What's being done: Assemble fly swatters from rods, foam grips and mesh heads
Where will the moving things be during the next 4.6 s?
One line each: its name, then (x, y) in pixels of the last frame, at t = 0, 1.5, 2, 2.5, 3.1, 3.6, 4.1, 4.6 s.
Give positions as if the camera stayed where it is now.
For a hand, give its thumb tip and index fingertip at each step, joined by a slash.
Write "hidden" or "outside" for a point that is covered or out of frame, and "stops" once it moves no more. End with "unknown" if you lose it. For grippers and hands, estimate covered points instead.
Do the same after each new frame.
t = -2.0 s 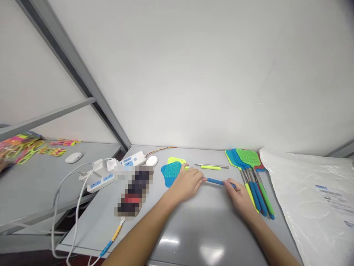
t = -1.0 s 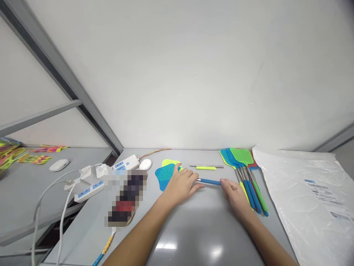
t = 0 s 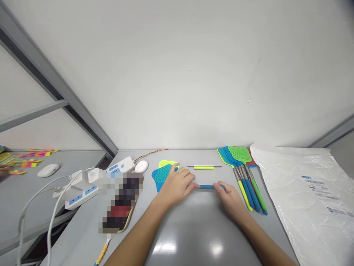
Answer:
blue mesh swatter head: (161, 177) (168, 183) (172, 187) (171, 194) (171, 196) (170, 198) (167, 189) (176, 156)
metal rod with blue foam grip: (204, 187) (210, 180) (210, 181) (209, 181) (210, 183) (210, 185) (210, 183) (219, 173)
left hand: (198, 184)/(194, 182) (171, 164)/(169, 168) (178, 166)/(175, 170) (182, 167)/(178, 174) (183, 168)/(179, 177) (184, 170)/(180, 180) (185, 169)/(184, 172) (195, 180)/(197, 185)
right hand: (215, 184)/(223, 195) (224, 178)/(231, 192) (224, 178)/(230, 191) (226, 177)/(229, 191) (226, 176)/(232, 191) (224, 175)/(230, 190) (225, 176)/(228, 191) (235, 172)/(235, 189)

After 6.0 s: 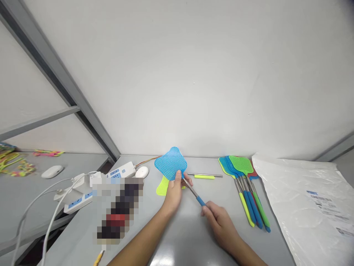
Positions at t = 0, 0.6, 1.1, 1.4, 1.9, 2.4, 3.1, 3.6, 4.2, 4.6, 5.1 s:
blue mesh swatter head: (171, 163) (174, 160) (186, 168) (191, 171) (184, 166) (165, 155) (184, 165) (158, 154) (171, 147) (158, 140) (150, 134)
metal rod with blue foam grip: (199, 199) (200, 198) (208, 205) (215, 221) (214, 218) (205, 214) (222, 231) (210, 221) (213, 211) (208, 207) (203, 200)
left hand: (180, 171)/(189, 179) (187, 175)/(195, 179) (201, 187)/(208, 191) (205, 191)/(209, 206) (197, 182)/(204, 189) (177, 168)/(185, 174) (197, 181)/(202, 190) (172, 168)/(179, 172) (204, 190)/(208, 198) (191, 181)/(196, 188) (187, 177)/(192, 182)
right hand: (204, 207)/(203, 218) (202, 207)/(205, 217) (204, 202)/(202, 207) (206, 197)/(202, 209) (204, 197)/(203, 212) (199, 210)/(204, 225) (204, 197)/(208, 215) (200, 210)/(209, 227) (207, 201)/(214, 218) (206, 207)/(212, 221) (208, 206)/(213, 221)

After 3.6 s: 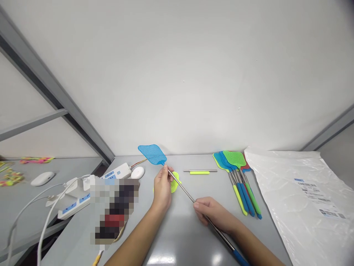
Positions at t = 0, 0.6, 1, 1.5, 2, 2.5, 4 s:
blue mesh swatter head: (152, 154) (165, 146) (151, 140) (142, 134) (121, 138) outside (52, 258)
metal rod with blue foam grip: (205, 214) (208, 204) (202, 201) (197, 195) (191, 203) (188, 256) outside
left hand: (167, 166)/(173, 170) (199, 186)/(203, 193) (186, 177)/(191, 184) (182, 174)/(187, 179) (185, 192)/(189, 197) (178, 257)/(188, 243) outside
right hand: (195, 204)/(204, 220) (202, 196)/(209, 212) (201, 201)/(207, 215) (203, 200)/(208, 214) (201, 212)/(207, 226) outside outside

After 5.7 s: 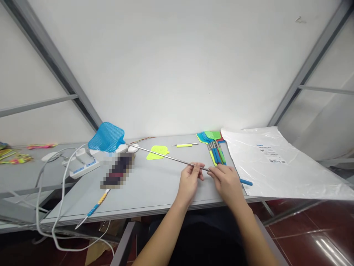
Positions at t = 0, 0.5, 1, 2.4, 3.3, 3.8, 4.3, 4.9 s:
blue mesh swatter head: (107, 138) (65, 125) (102, 77) (50, 104) (77, 118) (89, 121) (86, 117) (76, 115)
metal rod with blue foam grip: (188, 163) (176, 159) (180, 143) (164, 143) (178, 149) (177, 147) (175, 146) (172, 146)
left hand: (197, 162)/(202, 164) (180, 156)/(186, 159) (193, 148)/(200, 155) (158, 137)/(163, 141) (157, 138)/(163, 143) (161, 138)/(165, 143) (175, 143)/(178, 146) (179, 144)/(183, 150)
right hand: (210, 172)/(208, 171) (216, 170)/(213, 170) (205, 165)/(204, 169) (223, 168)/(223, 166) (242, 166)/(243, 166) (248, 164)/(247, 163) (247, 164)/(246, 165) (249, 166)/(247, 168)

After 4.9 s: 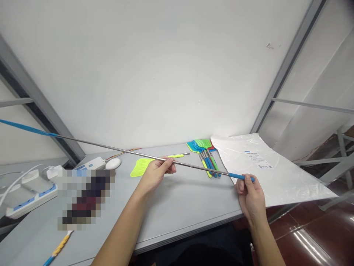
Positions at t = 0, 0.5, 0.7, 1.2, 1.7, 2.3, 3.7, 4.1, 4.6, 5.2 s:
blue mesh swatter head: (23, 127) (29, 129) (35, 130) (40, 127) (58, 133) (79, 136) (113, 144) (118, 148) (124, 149) (126, 155)
metal rod with blue foam grip: (163, 160) (157, 161) (160, 163) (163, 163) (172, 161) (183, 164) (193, 167) (193, 169) (197, 169) (201, 172)
left hand: (172, 157)/(176, 164) (190, 166)/(193, 171) (196, 169)/(198, 175) (191, 167)/(194, 172) (156, 154)/(162, 157) (182, 159)/(184, 164) (206, 167)/(207, 169) (170, 157)/(175, 161) (153, 152)/(160, 156) (140, 152)/(150, 154)
right hand: (247, 176)/(244, 178) (235, 179)/(233, 181) (232, 180)/(230, 184) (229, 180)/(227, 183) (239, 176)/(235, 177) (245, 176)/(245, 181) (238, 177)/(234, 180) (238, 178)/(236, 180) (239, 178)/(238, 180) (243, 177)/(243, 182)

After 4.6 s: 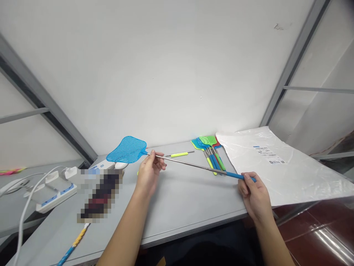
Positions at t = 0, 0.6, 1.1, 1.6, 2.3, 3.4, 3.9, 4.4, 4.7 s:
blue mesh swatter head: (127, 150) (130, 155) (166, 164) (167, 164) (164, 149) (173, 148) (176, 149) (201, 135) (210, 136)
metal rod with blue foam grip: (200, 167) (204, 170) (219, 175) (217, 178) (198, 186) (200, 186) (202, 184) (217, 169) (223, 154)
left hand: (155, 152)/(163, 155) (142, 152)/(153, 154) (180, 162)/(192, 167) (183, 164)/(195, 170) (174, 155)/(187, 163) (188, 165)/(194, 168) (187, 164)/(194, 163) (192, 168)/(198, 166) (185, 158)/(190, 161)
right hand: (246, 175)/(244, 177) (250, 174)/(250, 179) (239, 175)/(238, 180) (229, 180)/(229, 184) (205, 196)/(207, 204) (204, 196)/(203, 191) (206, 195)/(203, 189) (219, 177)/(218, 170) (225, 157)/(226, 156)

